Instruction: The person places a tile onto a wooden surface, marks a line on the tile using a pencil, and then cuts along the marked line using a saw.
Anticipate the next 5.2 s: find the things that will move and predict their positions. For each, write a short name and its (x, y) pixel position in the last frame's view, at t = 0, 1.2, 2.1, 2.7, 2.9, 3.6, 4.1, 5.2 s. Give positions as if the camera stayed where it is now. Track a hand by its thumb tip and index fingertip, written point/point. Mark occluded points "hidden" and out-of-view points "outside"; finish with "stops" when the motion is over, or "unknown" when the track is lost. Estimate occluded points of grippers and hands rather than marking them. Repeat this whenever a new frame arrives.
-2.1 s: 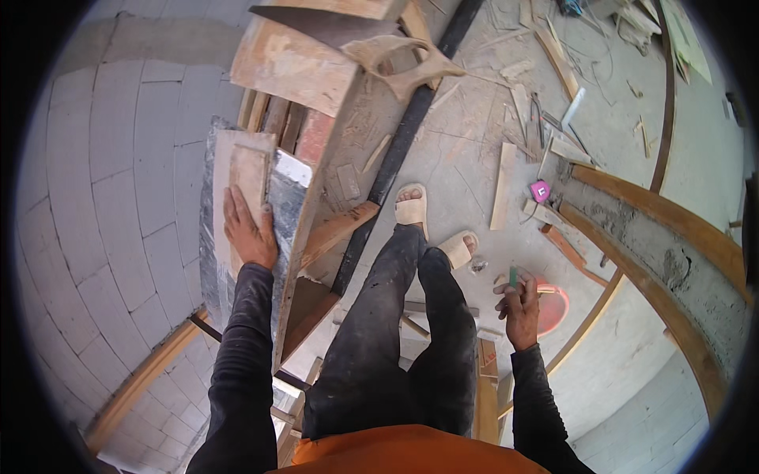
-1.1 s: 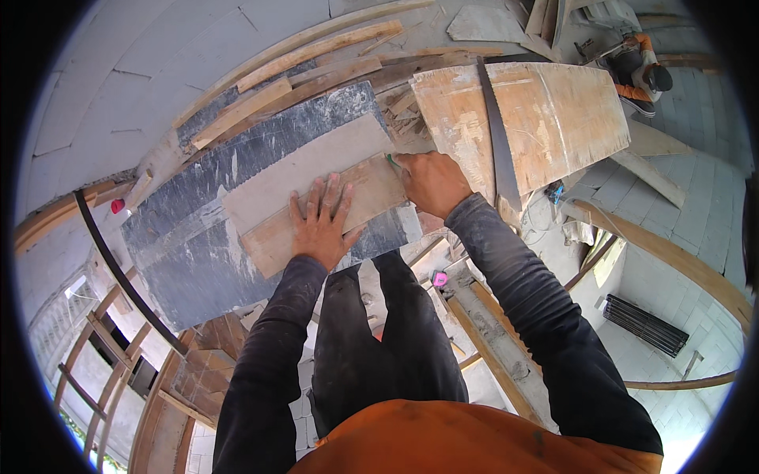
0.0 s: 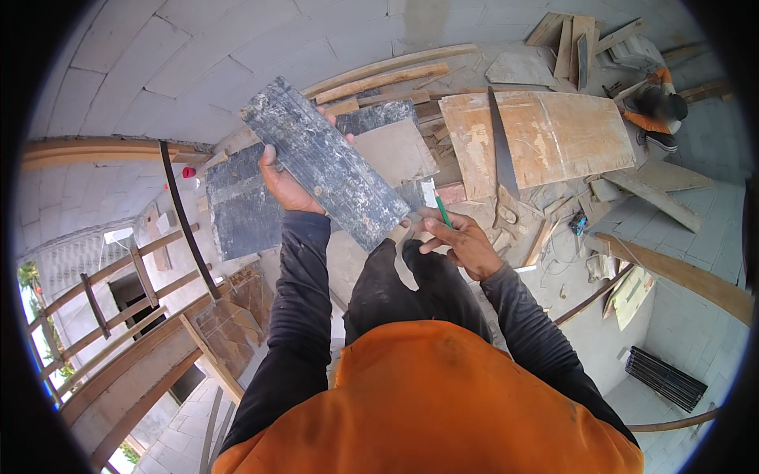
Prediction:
green carpenter pencil: (444, 211) (461, 172) (446, 163) (427, 149) (427, 149) (436, 147) (442, 150) (454, 144)
narrow plank with a mottled dark grey face: (325, 164) (352, 196) (374, 199) (370, 187) (370, 188) (372, 185) stops
left hand: (270, 149)/(305, 111) (330, 218)/(336, 219) (324, 222)/(329, 228) (316, 217)/(311, 221) (319, 220)/(316, 227) (325, 220)/(322, 223) (328, 221)/(325, 219) (406, 200)/(410, 179)
right hand: (430, 223)/(422, 217) (444, 191)/(442, 181) (434, 177)/(437, 172) (423, 162)/(428, 159) (423, 163)/(428, 159) (431, 160)/(436, 159) (437, 161)/(440, 163) (454, 148)/(441, 141)

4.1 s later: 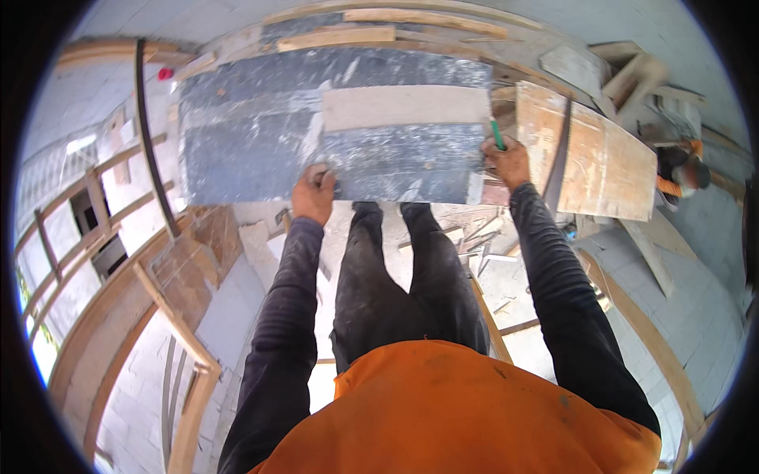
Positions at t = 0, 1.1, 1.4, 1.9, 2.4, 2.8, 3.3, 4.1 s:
green carpenter pencil: (497, 135) (535, 152) (523, 153) (512, 156) (510, 159) (518, 156) (494, 130) (419, 144)
narrow plank with a mottled dark grey face: (403, 148) (409, 147) (414, 151) (419, 151) (419, 149) (421, 149) (396, 156) (374, 159)
left hand: (332, 175)/(328, 170) (440, 180)/(455, 158) (441, 180)/(455, 160) (441, 182)/(457, 160) (445, 181)/(457, 162) (442, 181)/(458, 160) (461, 179)/(467, 154) (350, 181)/(336, 162)
right hand: (487, 146)/(488, 147) (539, 162)/(518, 138) (507, 148)/(504, 143) (496, 151)/(498, 142) (491, 153)/(493, 139) (498, 152)/(501, 139) (477, 128)/(476, 111) (406, 156)/(406, 129)

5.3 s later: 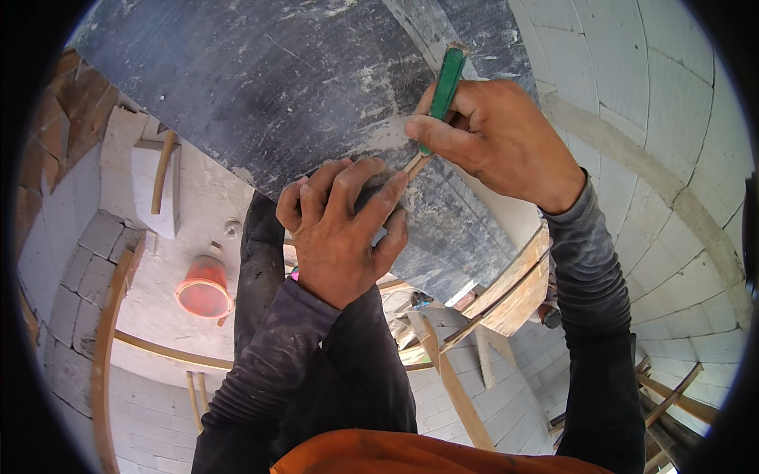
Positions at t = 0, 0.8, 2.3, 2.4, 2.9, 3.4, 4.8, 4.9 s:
green carpenter pencil: (442, 97) (473, 119) (472, 231) (466, 240) (455, 233) (449, 229) (481, 282) (484, 284)
narrow plank with a mottled dark grey face: (445, 225) (455, 237) (450, 243) (446, 246) (444, 247) (436, 247) stops
left hand: (390, 218)/(401, 181) (390, 225)/(402, 196) (369, 248)/(386, 205) (362, 256)/(378, 213) (355, 250)/(371, 200) (327, 242)/(351, 193) (325, 218)/(337, 183) (340, 223)/(347, 190)
right hand: (417, 130)/(456, 137) (434, 148)/(449, 147) (434, 271)/(490, 214) (430, 280)/(485, 221) (424, 275)/(477, 216) (422, 277)/(481, 219) (476, 278)/(475, 268) (476, 278)/(475, 269)

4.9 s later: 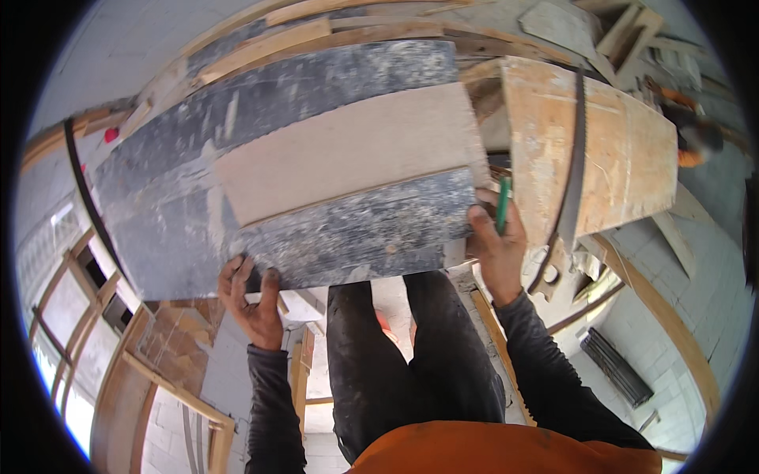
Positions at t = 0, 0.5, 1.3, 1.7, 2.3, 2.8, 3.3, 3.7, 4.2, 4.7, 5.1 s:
green carpenter pencil: (503, 204) (519, 196) (535, 187) (535, 189) (525, 197) (496, 203) (488, 201) (494, 199) (508, 191) (525, 183) (529, 184)
narrow plank with a mottled dark grey face: (359, 231) (370, 231) (382, 223) (384, 228) (367, 236) (364, 226) (365, 221) (363, 226) (367, 228) (388, 216) (402, 216)
left hand: (272, 277)/(254, 261) (289, 274)/(266, 256) (300, 274)/(272, 248) (301, 273)/(273, 246) (284, 270)/(257, 244) (263, 271)/(243, 246) (275, 264)/(237, 244) (293, 261)/(267, 234) (349, 247)/(286, 232) (372, 243)/(319, 213) (375, 241)/(326, 212)
right hand: (477, 209)/(478, 196) (490, 206)/(497, 191) (511, 204)/(521, 183) (511, 206)/(520, 189) (498, 209)/(503, 196) (468, 212)/(469, 201) (460, 210)/(462, 199) (466, 208)/(469, 197) (480, 204)/(484, 189) (500, 201)/(506, 184) (505, 203)/(511, 188)

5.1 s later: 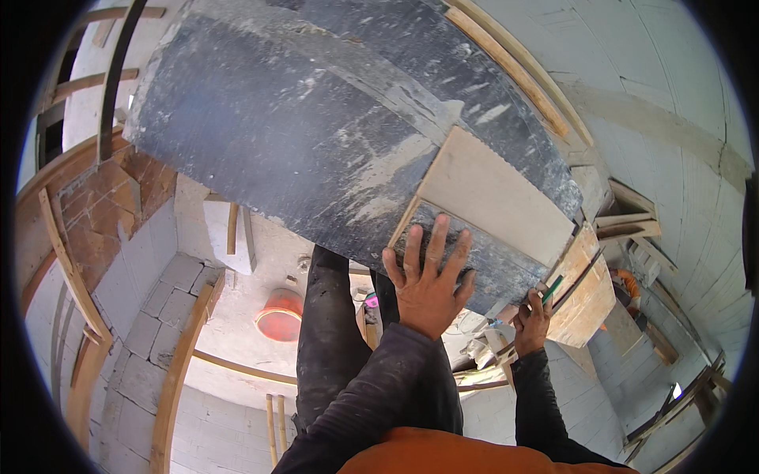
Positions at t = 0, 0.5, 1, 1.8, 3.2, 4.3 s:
green carpenter pencil: (551, 289) (526, 288) (519, 284) (524, 281) (465, 179) (577, 267)
narrow plank with a mottled dark grey face: (477, 263) (439, 247) (443, 246) (433, 239) (434, 228) (440, 239)
left hand: (465, 273)/(463, 234) (431, 263)/(427, 219) (440, 261)/(418, 210) (460, 264)/(425, 210) (490, 273)/(442, 214) (478, 269)/(435, 212)
right hand: (532, 292)/(537, 284) (514, 283)/(515, 277) (510, 281)/(511, 275) (512, 279)/(513, 274) (458, 189)/(450, 177) (568, 270)/(566, 258)

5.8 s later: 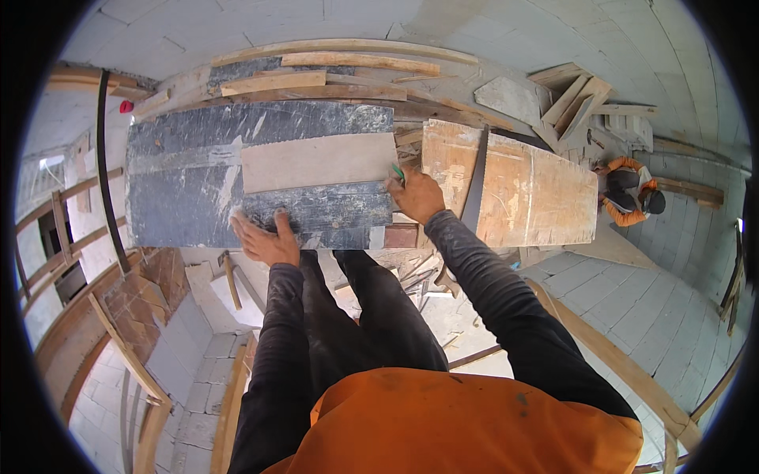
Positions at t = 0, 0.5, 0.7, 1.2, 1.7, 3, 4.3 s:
green carpenter pencil: (397, 174) (431, 233) (526, 323) (469, 340) (330, 358) hidden hidden
narrow plank with a mottled dark grey face: (318, 210) (307, 212) (421, 241) (491, 278) (480, 235) stops
hand saw with wooden handle: (473, 196) (473, 196) (473, 196) (473, 196) (473, 196) (472, 210) (476, 262)
left hand: (288, 212)/(243, 209) (247, 222)/(244, 202) (276, 230)/(276, 207) (261, 220)/(259, 205) (238, 198)/(242, 185) (212, 325)/(208, 323) (275, 345)/(258, 343)
right hand: (392, 184)/(402, 177) (408, 241)/(411, 241) (506, 318)/(506, 317) (475, 331)/(460, 331) (330, 358)/(325, 352) (429, 256)/(469, 248) (456, 326)/(470, 307)

